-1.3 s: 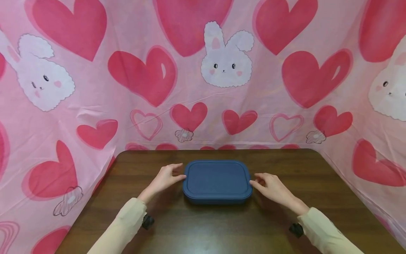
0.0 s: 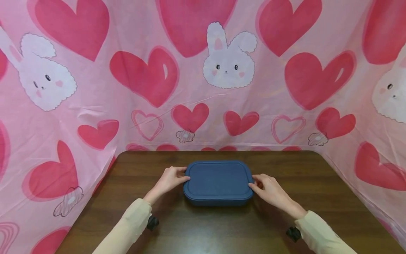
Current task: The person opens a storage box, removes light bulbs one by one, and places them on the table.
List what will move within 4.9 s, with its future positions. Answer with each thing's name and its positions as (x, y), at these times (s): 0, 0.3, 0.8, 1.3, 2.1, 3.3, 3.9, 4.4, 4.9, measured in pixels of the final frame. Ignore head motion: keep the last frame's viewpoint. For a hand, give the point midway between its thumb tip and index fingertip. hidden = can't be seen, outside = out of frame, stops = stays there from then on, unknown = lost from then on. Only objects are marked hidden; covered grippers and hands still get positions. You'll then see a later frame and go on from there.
blue plastic box lid: (219, 179) (218, 178) (218, 177) (208, 177) (176, 181) (140, 195) (135, 202) (138, 206) (139, 206)
left hand: (188, 175) (187, 174) (186, 171) (177, 169) (144, 175) (105, 189) (102, 194) (106, 199) (108, 200)
right hand: (251, 184) (251, 182) (250, 180) (241, 183) (210, 188) (173, 201) (168, 216) stops

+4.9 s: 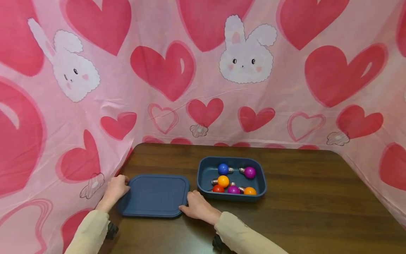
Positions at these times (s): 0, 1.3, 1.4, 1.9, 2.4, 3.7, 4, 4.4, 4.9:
left hand: (126, 187) (127, 186) (129, 183) (153, 173) (175, 171) (203, 178) stops
right hand: (183, 208) (183, 207) (183, 206) (188, 196) (206, 188) (224, 182) stops

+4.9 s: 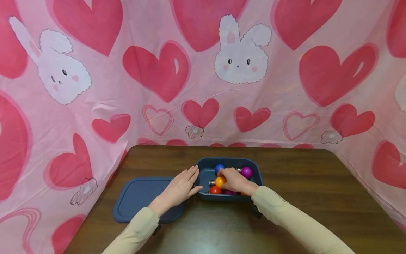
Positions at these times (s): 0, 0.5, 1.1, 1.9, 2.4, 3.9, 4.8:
orange light bulb: (219, 182) (224, 179) (231, 172) (253, 169) (263, 167) (282, 177) (282, 178)
right hand: (218, 184) (222, 181) (231, 175) (254, 171) (264, 169) (284, 177) (284, 179)

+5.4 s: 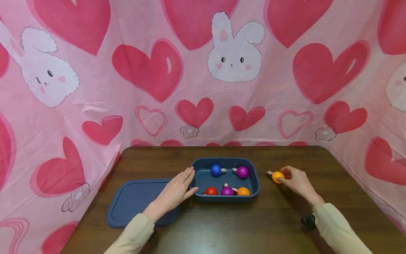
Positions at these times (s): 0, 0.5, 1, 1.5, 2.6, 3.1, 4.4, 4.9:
right hand: (281, 177) (280, 177) (280, 177) (280, 177) (278, 179) (277, 179) (261, 168) (245, 167)

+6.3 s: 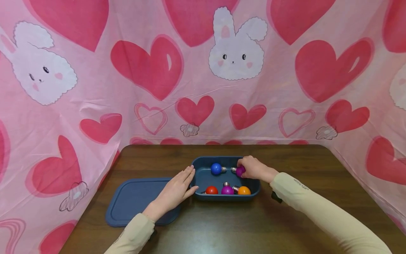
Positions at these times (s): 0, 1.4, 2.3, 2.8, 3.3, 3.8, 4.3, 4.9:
purple light bulb: (240, 171) (239, 171) (251, 162) (265, 160) (275, 164) (283, 168) (286, 173) (286, 176)
right hand: (240, 174) (238, 174) (251, 164) (267, 162) (277, 165) (285, 170) (288, 175) (288, 178)

